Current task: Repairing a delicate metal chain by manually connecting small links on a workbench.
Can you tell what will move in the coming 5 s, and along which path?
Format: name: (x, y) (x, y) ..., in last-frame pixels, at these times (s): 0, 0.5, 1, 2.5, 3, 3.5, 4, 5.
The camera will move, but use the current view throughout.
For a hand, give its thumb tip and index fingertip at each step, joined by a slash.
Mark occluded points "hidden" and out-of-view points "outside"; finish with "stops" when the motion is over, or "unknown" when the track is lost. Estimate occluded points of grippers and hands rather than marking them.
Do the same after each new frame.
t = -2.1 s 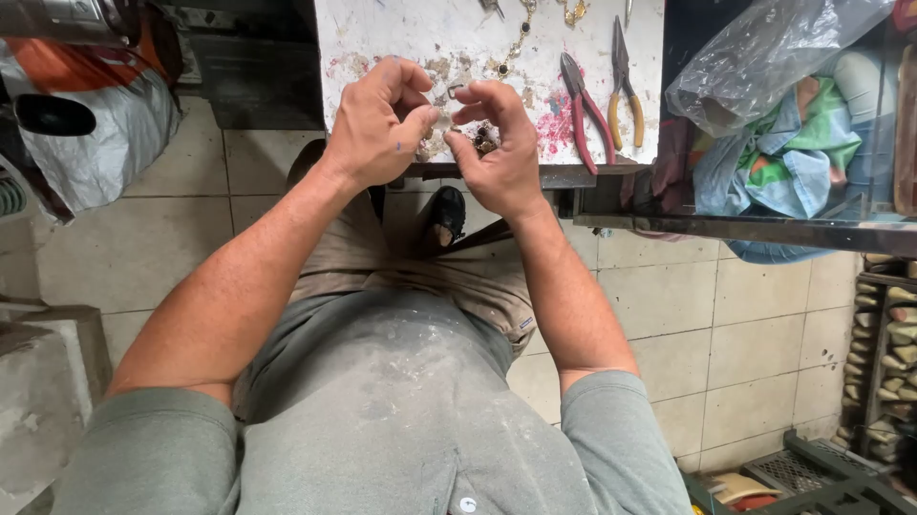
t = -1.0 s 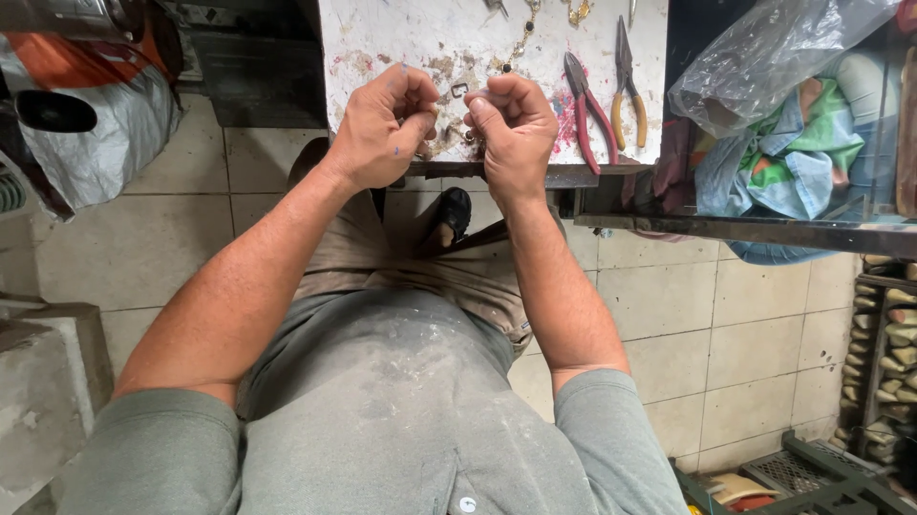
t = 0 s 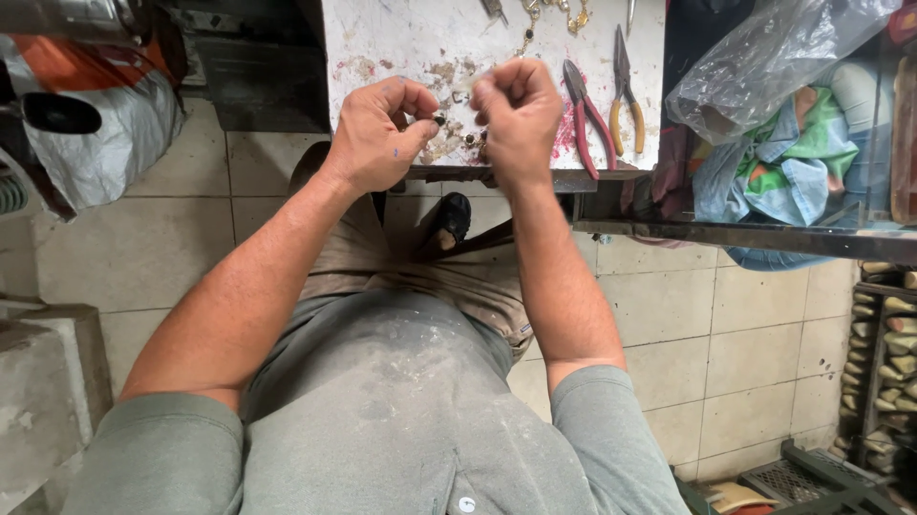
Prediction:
gold chain with black stones: (450, 139) (434, 132) (468, 136) (446, 141) (443, 139) (453, 137) (451, 137) (455, 147)
small square metal buckle: (458, 97) (458, 97) (458, 97) hidden hidden (465, 125) (459, 129) (457, 138)
left hand: (431, 125)/(433, 117) (415, 119)/(421, 111) (425, 127)/(428, 120) (430, 118)/(440, 111) (429, 122)/(438, 107) (450, 139)/(445, 118) stops
right hand: (483, 85)/(495, 85) (460, 64)/(438, 45) (534, 81)/(536, 52) (465, 86)/(465, 90) (471, 91)/(469, 96) (469, 130)/(474, 119) (463, 135)/(468, 124) (461, 148)/(465, 139)

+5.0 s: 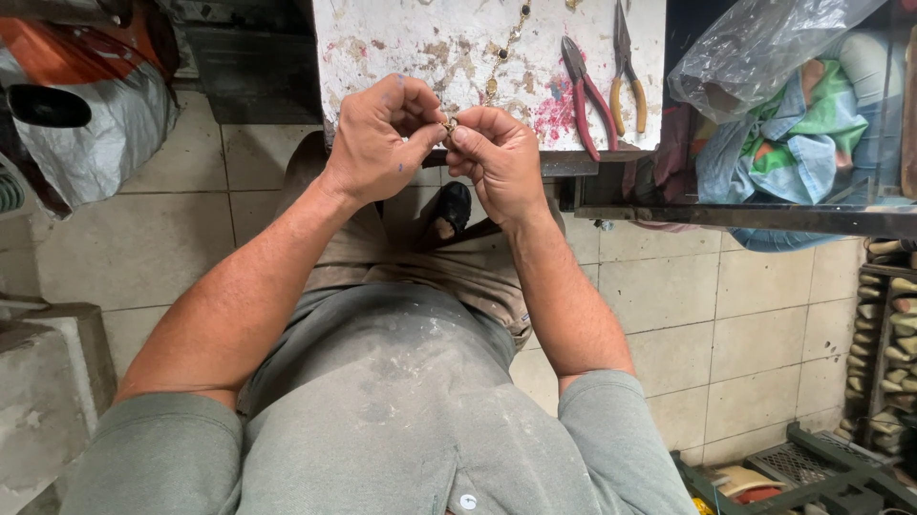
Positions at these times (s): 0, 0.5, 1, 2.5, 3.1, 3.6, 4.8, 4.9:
left hand: (439, 127)/(433, 115) (437, 119)/(440, 110) (435, 122)/(440, 123) (438, 130)/(437, 104) (449, 132)/(437, 93) (446, 122)/(437, 81) (460, 129)/(432, 88) (457, 129)/(432, 88)
right hand: (455, 131)/(460, 122) (458, 127)/(458, 121) (458, 135)/(461, 129) (457, 136)/(455, 124) (469, 120)/(466, 121) (470, 113)/(467, 118) (465, 118)/(470, 134) (468, 120)/(467, 134)

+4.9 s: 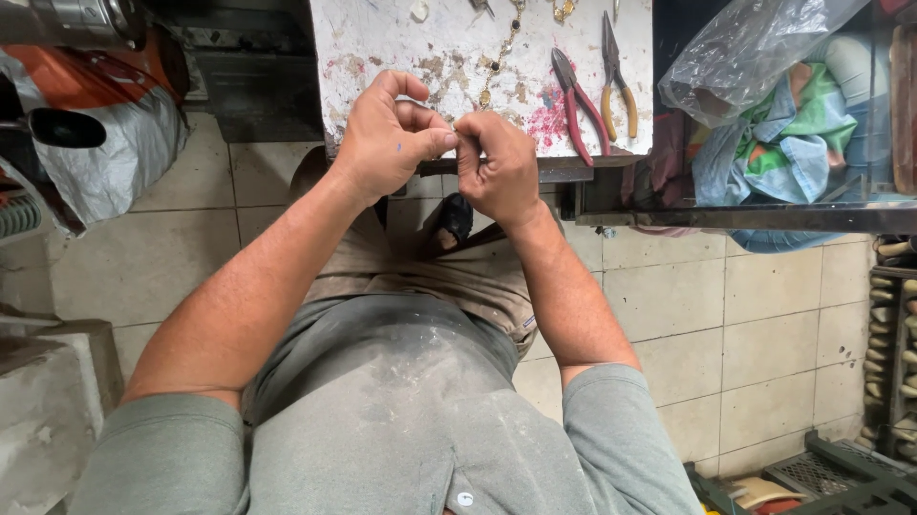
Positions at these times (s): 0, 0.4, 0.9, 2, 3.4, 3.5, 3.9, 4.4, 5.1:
gold chain with black stones: (451, 127) (420, 139) (419, 140) (446, 133) (450, 137) (448, 138) (452, 145) (452, 152) (428, 135)
small square metal buckle: hidden hidden hidden (451, 121) (462, 124) (461, 128) (456, 136) (455, 145) hidden
left hand: (452, 138)/(427, 100) (457, 136)/(433, 100) (455, 143)/(433, 100) (446, 137)/(417, 99) (445, 138)/(427, 110) (439, 137)/(423, 112) (427, 128)/(433, 138) (431, 137)/(434, 142) (427, 127)/(434, 116)
right hand: (462, 129)/(461, 142) (465, 129)/(453, 124) (455, 136)/(458, 130) (455, 129)/(466, 114) (466, 134)/(475, 114) (466, 139)/(471, 126) (461, 147)/(466, 135) (458, 155)/(464, 127) (450, 133)/(444, 131)

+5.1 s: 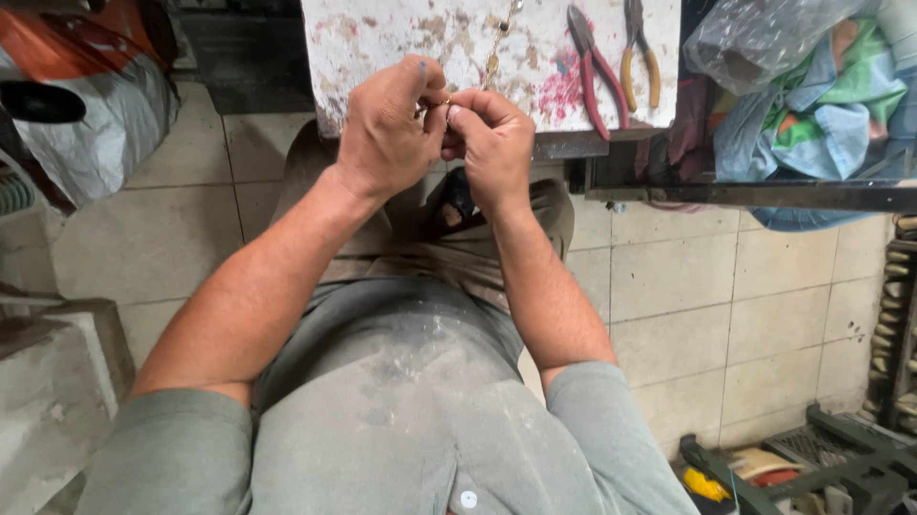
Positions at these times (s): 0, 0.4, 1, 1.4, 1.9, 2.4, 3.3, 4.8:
gold chain with black stones: (428, 112) (427, 82) (436, 90) (439, 100) (436, 102) (436, 102) (433, 101) (437, 109)
small square metal buckle: hidden hidden (443, 59) (443, 55) (442, 51) (448, 58) (450, 61) (461, 75)
left hand: (427, 103)/(435, 91) (426, 77)/(423, 62) (429, 62)/(422, 51) (444, 66)/(428, 50) (426, 63)/(419, 51) (434, 68)/(420, 51) (429, 62)/(424, 62) (428, 74)/(427, 48)
right hand: (453, 109)/(447, 107) (452, 75)/(457, 73) (453, 49)/(466, 40) (450, 48)/(467, 43) (443, 59)/(447, 48) (451, 61)/(448, 43) (447, 69)/(455, 53) (454, 87)/(473, 77)

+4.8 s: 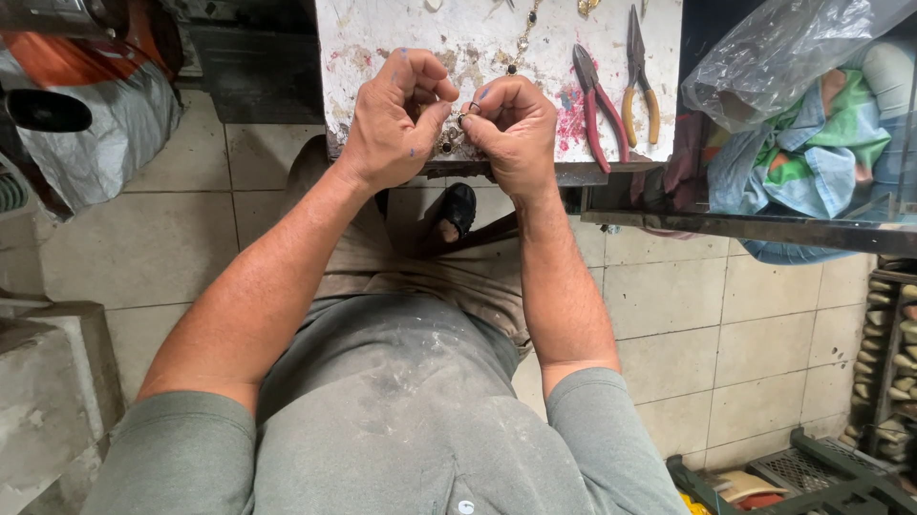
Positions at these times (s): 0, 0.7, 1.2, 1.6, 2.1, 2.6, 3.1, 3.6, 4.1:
gold chain with black stones: (447, 140) (449, 138) (446, 135) (452, 134) (477, 128) (476, 130) (459, 128) stops
small square metal buckle: (471, 109) (462, 110) (461, 109) (474, 102) (488, 96) (486, 92) (482, 84) (475, 89) (481, 94)
left hand: (440, 107)/(442, 84) (439, 118)/(440, 83) (439, 113)/(436, 85) (453, 116)/(441, 92) (473, 105)/(473, 105) (472, 95)/(478, 88) (458, 96)/(468, 90) (459, 95)/(464, 92) (461, 97)/(467, 97)
right hand: (464, 119)/(484, 112) (459, 117)/(467, 107) (457, 117)/(468, 102) (470, 109)/(483, 100) (485, 105)/(503, 99) (488, 101)/(500, 83) (490, 90)/(494, 77) (481, 89)/(481, 76) (488, 95)/(484, 85)

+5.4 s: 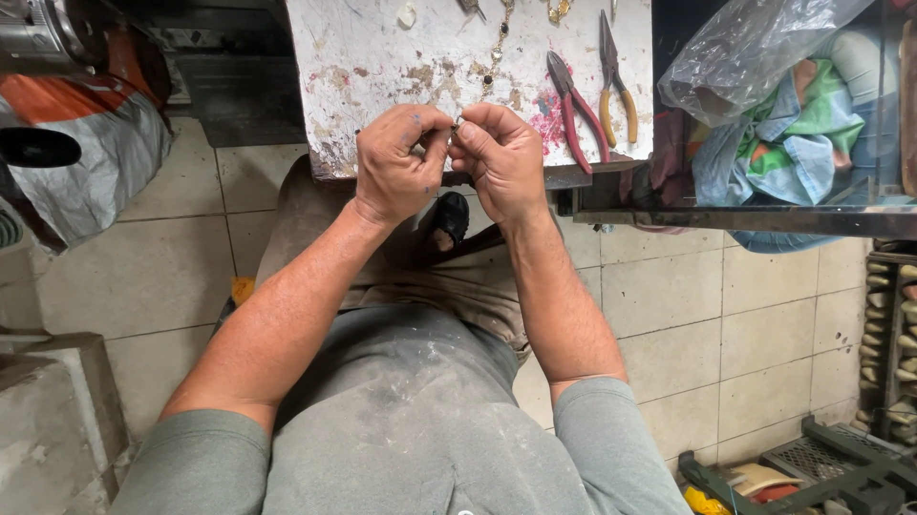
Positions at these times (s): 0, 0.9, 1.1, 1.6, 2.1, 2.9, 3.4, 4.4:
gold chain with black stones: (454, 134) (454, 137) (455, 137) (467, 120) (470, 123) (468, 134) (468, 131) (457, 133)
small square metal buckle: (458, 122) (457, 132) (459, 130) (465, 135) (467, 141) (468, 146) (465, 146) (459, 129)
left hand: (445, 121)/(454, 126) (441, 130)/(450, 129) (445, 131)/(447, 134) (455, 131)/(456, 139) (455, 139)/(456, 151) (451, 146)/(454, 155) (451, 144)/(452, 153) (445, 134)/(451, 136)
right hand: (465, 126)/(466, 115) (461, 136)/(462, 127) (464, 134)/(467, 126) (468, 136)/(472, 128) (470, 148)/(472, 140) (467, 154)/(474, 148) (467, 153)/(471, 146) (458, 132)/(460, 126)

